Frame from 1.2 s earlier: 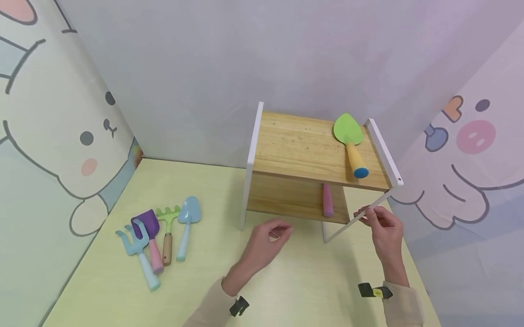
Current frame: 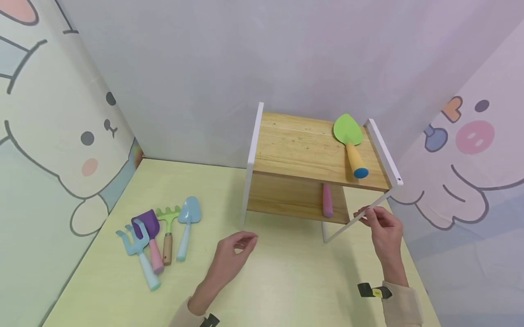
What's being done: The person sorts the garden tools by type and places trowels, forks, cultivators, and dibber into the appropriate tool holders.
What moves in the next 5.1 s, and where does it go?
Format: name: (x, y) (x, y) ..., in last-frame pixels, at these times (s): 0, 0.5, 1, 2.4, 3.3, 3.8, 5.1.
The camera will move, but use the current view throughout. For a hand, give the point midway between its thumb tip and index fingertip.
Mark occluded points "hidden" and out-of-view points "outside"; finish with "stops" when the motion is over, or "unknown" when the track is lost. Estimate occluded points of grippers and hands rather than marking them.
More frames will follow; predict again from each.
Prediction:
light blue trowel: (187, 224) (187, 224) (187, 224) (187, 224) (187, 224) (189, 224) (199, 225)
left hand: (257, 243) (242, 244) (229, 243) (189, 238) (182, 243) (185, 243) (197, 247)

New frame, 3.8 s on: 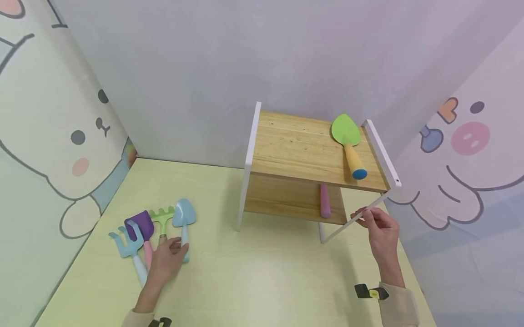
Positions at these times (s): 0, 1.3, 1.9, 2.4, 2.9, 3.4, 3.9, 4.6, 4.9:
light blue trowel: (184, 226) (195, 227) (202, 223) (206, 221) (214, 218) (232, 212) (252, 198) (276, 179) (283, 167)
left hand: (180, 245) (193, 249) (199, 250) (202, 252) (209, 251) (224, 248) (243, 237) (268, 218) (276, 206)

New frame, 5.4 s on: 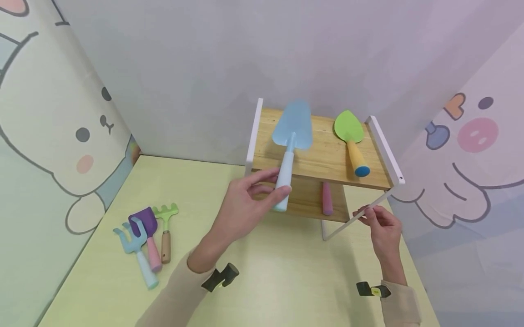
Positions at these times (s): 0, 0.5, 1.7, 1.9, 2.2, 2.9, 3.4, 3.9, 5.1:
light blue trowel: (291, 148) (298, 134) (314, 134) (315, 136) (318, 136) stops
left hand: (287, 183) (299, 163) (325, 152) (325, 156) (330, 152) (326, 145) (323, 159) (312, 178) (278, 212)

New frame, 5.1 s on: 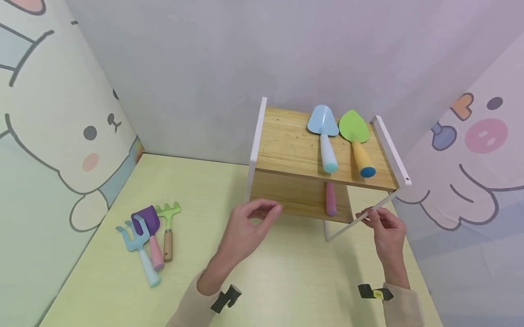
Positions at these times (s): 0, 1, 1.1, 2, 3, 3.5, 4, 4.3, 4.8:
left hand: (281, 212) (248, 227) (245, 228) (222, 234) (199, 234) (183, 233) (167, 234) (162, 236) (166, 241)

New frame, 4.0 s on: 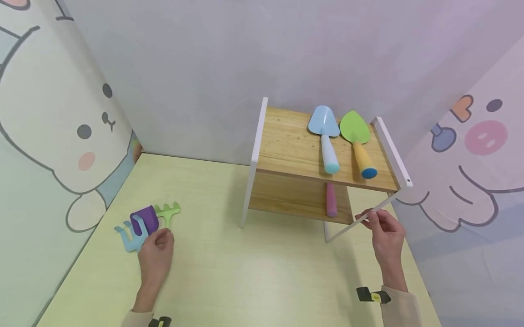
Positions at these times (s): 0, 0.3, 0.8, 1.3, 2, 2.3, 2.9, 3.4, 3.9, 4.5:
green rake with wooden handle: (167, 227) (167, 230) (171, 233) (178, 234) (184, 236) (186, 238) (194, 242) (203, 247) (215, 247) (231, 248)
left hand: (166, 235) (161, 236) (165, 242) (174, 245) (181, 247) (183, 250) (191, 254) (200, 259) (211, 259) (227, 261)

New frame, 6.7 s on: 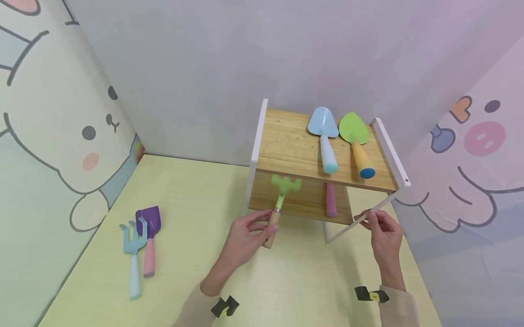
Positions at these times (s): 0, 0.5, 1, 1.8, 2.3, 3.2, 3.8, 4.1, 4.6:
green rake with wooden handle: (277, 210) (283, 198) (289, 190) (297, 186) (302, 185) stops
left hand: (275, 222) (283, 208) (291, 199) (300, 189) (306, 187) (304, 194) (301, 186) (300, 188) (295, 194)

